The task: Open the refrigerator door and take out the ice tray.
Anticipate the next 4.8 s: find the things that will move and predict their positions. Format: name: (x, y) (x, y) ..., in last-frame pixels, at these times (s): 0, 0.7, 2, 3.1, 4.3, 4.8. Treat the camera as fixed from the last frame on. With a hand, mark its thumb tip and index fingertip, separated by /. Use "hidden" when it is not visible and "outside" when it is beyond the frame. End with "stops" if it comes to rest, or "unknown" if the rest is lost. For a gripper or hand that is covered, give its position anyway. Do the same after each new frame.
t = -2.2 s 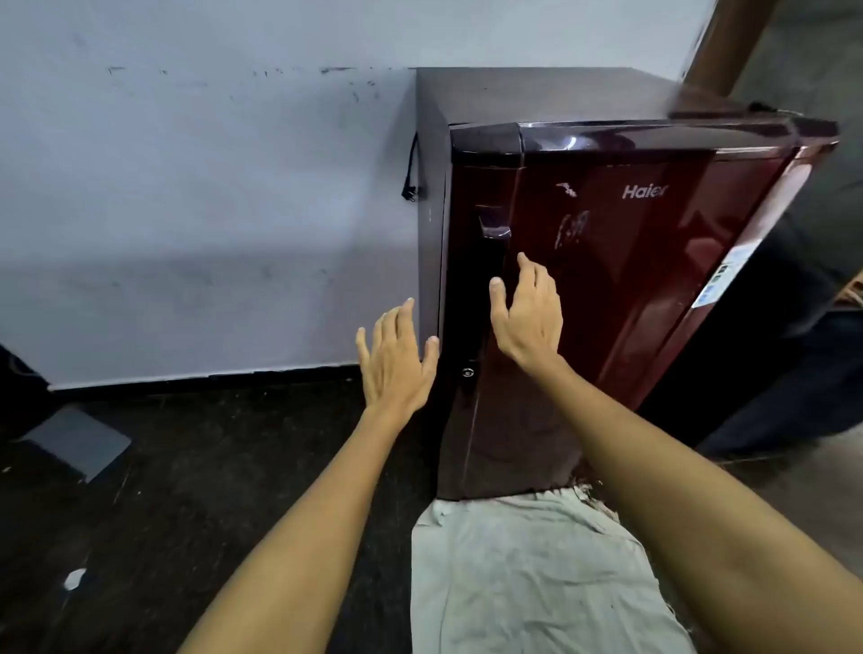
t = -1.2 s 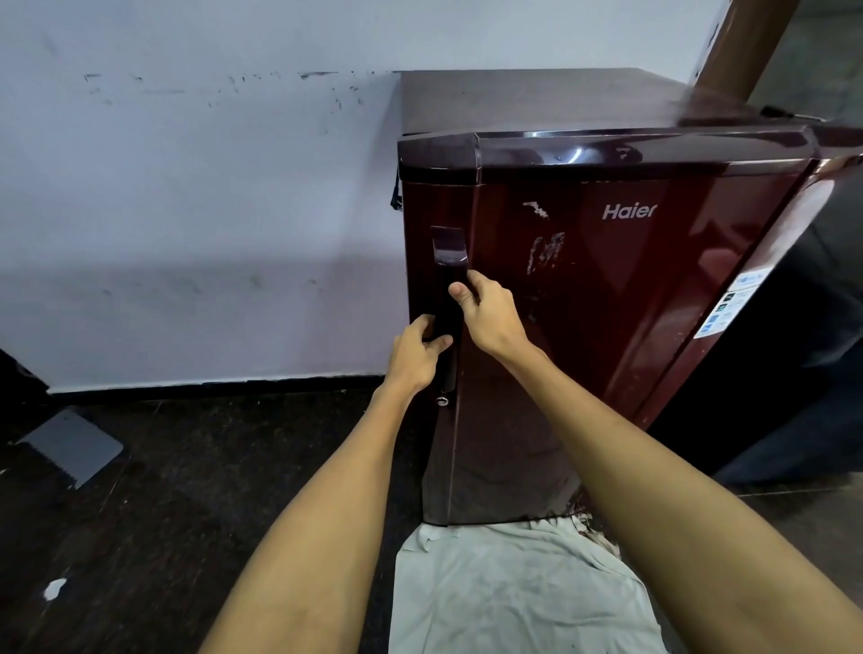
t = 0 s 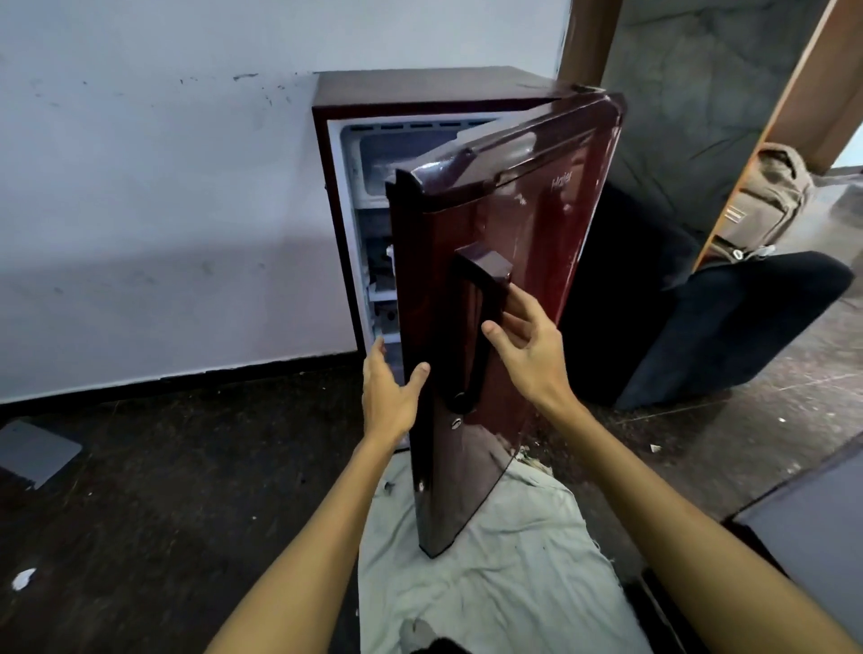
maroon refrigerator door: (492, 303) (553, 340) (649, 320) (563, 296) stops
left hand: (424, 361)/(381, 334) (565, 405)/(522, 383) (839, 419)/(721, 366) (755, 487)/(680, 425) (446, 240)/(412, 232) (412, 167)/(380, 155)
right hand: (483, 324)/(504, 283) (666, 365)/(686, 325) outside (801, 471)/(809, 447) (483, 245)/(487, 232) (464, 160)/(479, 149)

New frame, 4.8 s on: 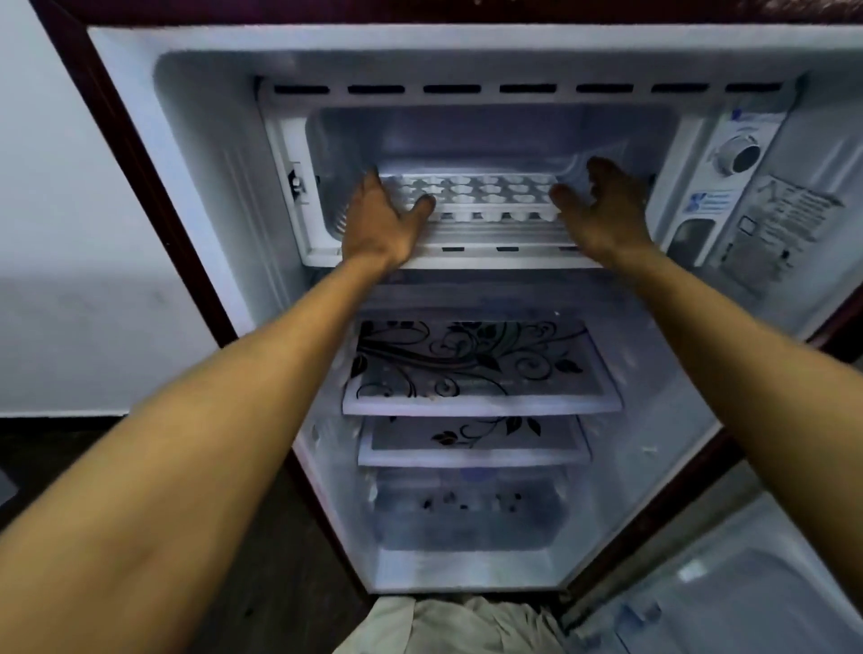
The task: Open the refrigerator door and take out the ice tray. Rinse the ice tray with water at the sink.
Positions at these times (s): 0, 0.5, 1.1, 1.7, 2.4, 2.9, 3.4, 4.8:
white ice tray: (479, 197) (480, 201) (492, 166) (579, 435) hidden hidden hidden hidden
left hand: (431, 190)/(372, 161) (448, 176)/(391, 204) (459, 140)/(381, 196) (479, 473)/(384, 372) unknown
right hand: (549, 182)/(585, 160) (538, 186)/(574, 187) (564, 173)/(595, 169) (738, 518)/(779, 430) unknown

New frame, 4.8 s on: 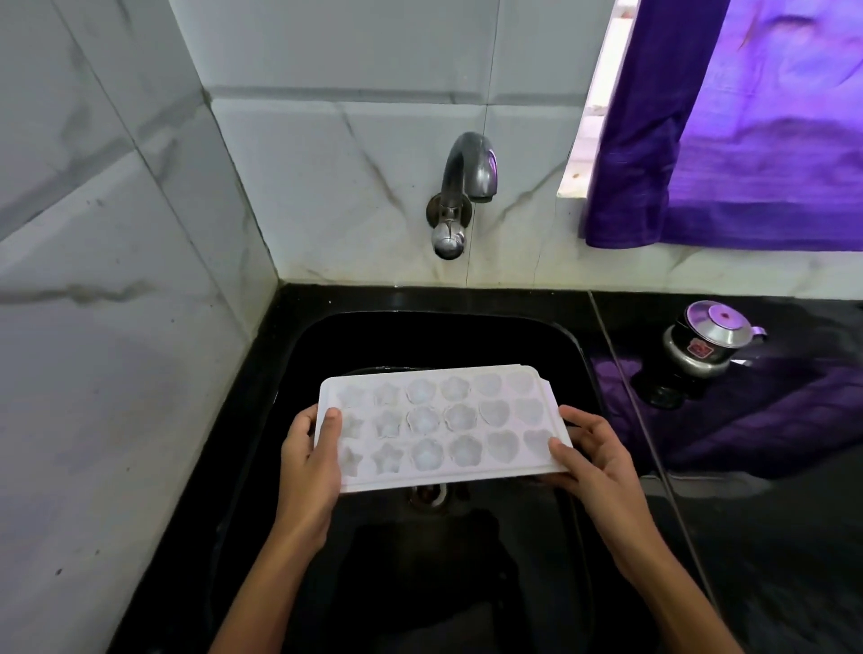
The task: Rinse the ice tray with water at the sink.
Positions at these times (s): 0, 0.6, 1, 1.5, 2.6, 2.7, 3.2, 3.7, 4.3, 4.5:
white ice tray: (440, 426) (442, 379) (446, 380) (444, 380) (438, 379) (436, 379) (425, 356) (423, 352) (437, 346) (426, 342)
left hand: (333, 407)/(340, 401) (347, 354)/(351, 352) (352, 355)/(360, 354) (351, 354)/(358, 354) (347, 352)/(354, 350) (346, 352)/(354, 351) (339, 336)/(342, 337) (336, 334)/(340, 336) (349, 324)/(351, 324) (339, 321)/(342, 318)
right hand: (551, 441)/(552, 410) (458, 216)/(456, 235) (438, 220)/(437, 234) (435, 220)/(441, 234) (437, 221)/(438, 244) (450, 225)/(454, 258) (421, 346)/(433, 303) (444, 311)/(467, 278) (415, 373)/(430, 316) (445, 352)/(469, 302)

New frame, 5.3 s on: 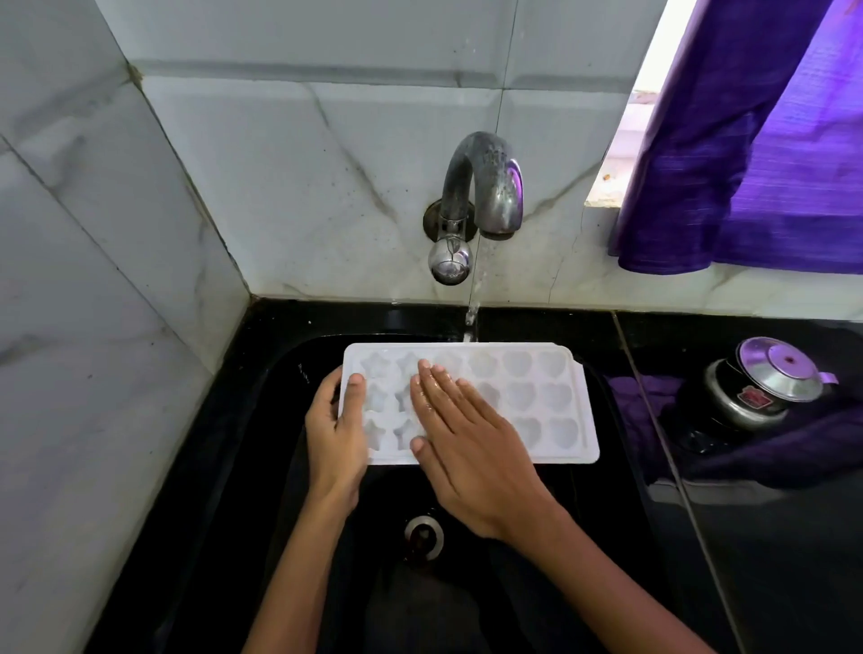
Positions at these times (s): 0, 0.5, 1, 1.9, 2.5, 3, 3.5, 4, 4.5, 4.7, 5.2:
white ice tray: (467, 403) (460, 386) (467, 388) (550, 393) (578, 358) (537, 353) (493, 386) (532, 384) (550, 377) (530, 383) (440, 396)
left hand: (352, 375)/(358, 363) (347, 363)/(356, 358) (358, 360)/(364, 356) (419, 349)/(444, 349) (452, 337)/(473, 332) (424, 324)/(441, 315) (377, 362)/(407, 352) (416, 348)/(441, 349) (439, 337)/(456, 339) (419, 346)/(440, 345) (322, 369)/(351, 362)
right hand: (415, 434)/(419, 378) (426, 424)/(427, 366) (453, 422)/(445, 363) (450, 407)/(436, 362) (464, 394)/(462, 344) (530, 392)/(550, 339) (386, 398)/(387, 349) (472, 400)/(474, 347) (570, 387)/(604, 333) (564, 389)/(611, 336) (496, 393)/(526, 332)

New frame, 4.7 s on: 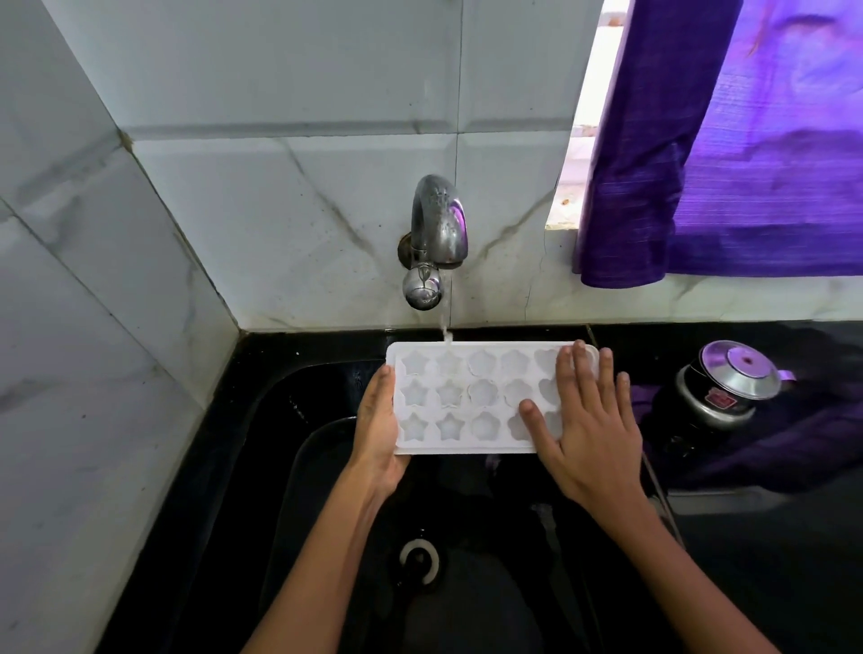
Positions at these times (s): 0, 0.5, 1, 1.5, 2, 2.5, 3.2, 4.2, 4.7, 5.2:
white ice tray: (502, 396) (414, 414) (390, 439) (436, 526) (456, 575) (466, 570) (429, 456) (426, 430) (436, 415) (441, 411)
left hand: (394, 368)/(416, 366) (301, 395)/(330, 387) (261, 429)/(292, 415) (285, 498)/(359, 493) (282, 554)/(355, 531) (346, 551)/(369, 540) (333, 468)/(343, 461) (328, 431)/(337, 419) (336, 419)/(341, 404) (344, 413)/(349, 401)
right hand: (529, 400)/(571, 346) (464, 406)/(492, 348) (503, 433)/(509, 393) (551, 533)/(544, 508) (578, 576)/(590, 585) (604, 558)/(594, 583) (458, 446)/(462, 401) (470, 436)/(495, 375) (469, 441)/(482, 375) (436, 463)/(444, 391)

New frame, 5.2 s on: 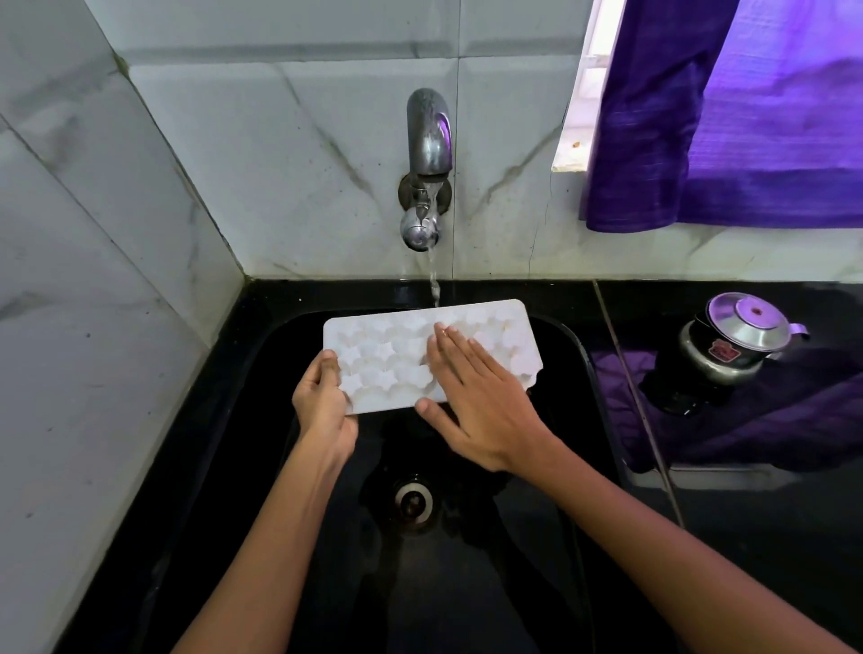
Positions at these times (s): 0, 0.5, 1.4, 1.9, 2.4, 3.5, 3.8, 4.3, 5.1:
white ice tray: (431, 356) (464, 368) (483, 354) (520, 338) (463, 330) (464, 355) (441, 348) (417, 366) (453, 482)
left hand: (335, 352)/(341, 343) (364, 360)/(372, 350) (385, 342)/(392, 333) (422, 331)/(428, 319) (372, 319)/(375, 312) (369, 345)/(373, 338) (350, 341)/(358, 338) (318, 359)/(325, 352) (329, 454)/(391, 468)
right hand: (418, 397)/(432, 331) (410, 382)/(431, 321) (449, 347)/(474, 294) (432, 366)/(422, 335) (499, 341)/(504, 303) (375, 371)/(367, 337) (458, 354)/(461, 315) (517, 332)/(520, 324) (563, 474)/(553, 441)

